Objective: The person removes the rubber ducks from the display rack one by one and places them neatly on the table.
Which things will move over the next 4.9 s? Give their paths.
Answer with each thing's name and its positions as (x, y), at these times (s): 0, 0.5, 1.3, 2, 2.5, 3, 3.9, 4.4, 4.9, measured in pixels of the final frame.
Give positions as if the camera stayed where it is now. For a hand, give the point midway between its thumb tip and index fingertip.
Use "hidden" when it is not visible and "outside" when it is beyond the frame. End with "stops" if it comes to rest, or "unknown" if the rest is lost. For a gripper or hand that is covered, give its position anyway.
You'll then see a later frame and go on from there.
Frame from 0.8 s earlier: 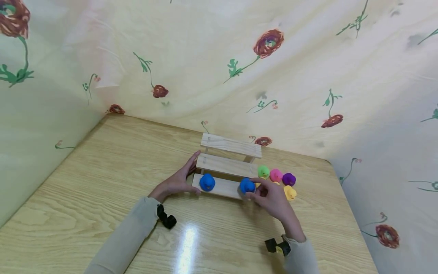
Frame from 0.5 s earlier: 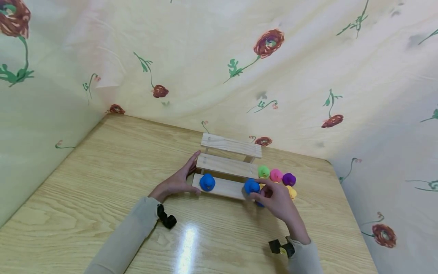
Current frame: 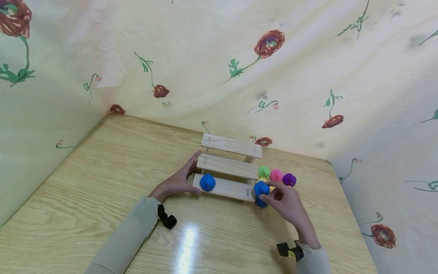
blue rubber duck: (261, 190) (269, 191) (278, 199) (277, 203) stops
right hand: (269, 191) (277, 192) (286, 199) (286, 203) (284, 205) (285, 206) (267, 191) (249, 185) (235, 183)

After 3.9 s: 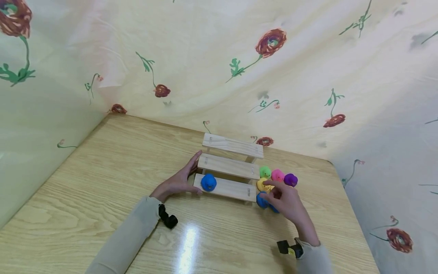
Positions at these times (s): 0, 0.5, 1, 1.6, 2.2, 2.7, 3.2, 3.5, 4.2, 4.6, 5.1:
blue rubber duck: (209, 183) (209, 183) (209, 183) (209, 183) (209, 184) (209, 183) (214, 184) (218, 184) (232, 188) (242, 189) (260, 193)
right hand: (269, 190) (250, 184) (237, 182) (220, 185) (215, 185) (216, 185) (221, 186) (225, 186) (240, 190) (249, 192) (267, 195)

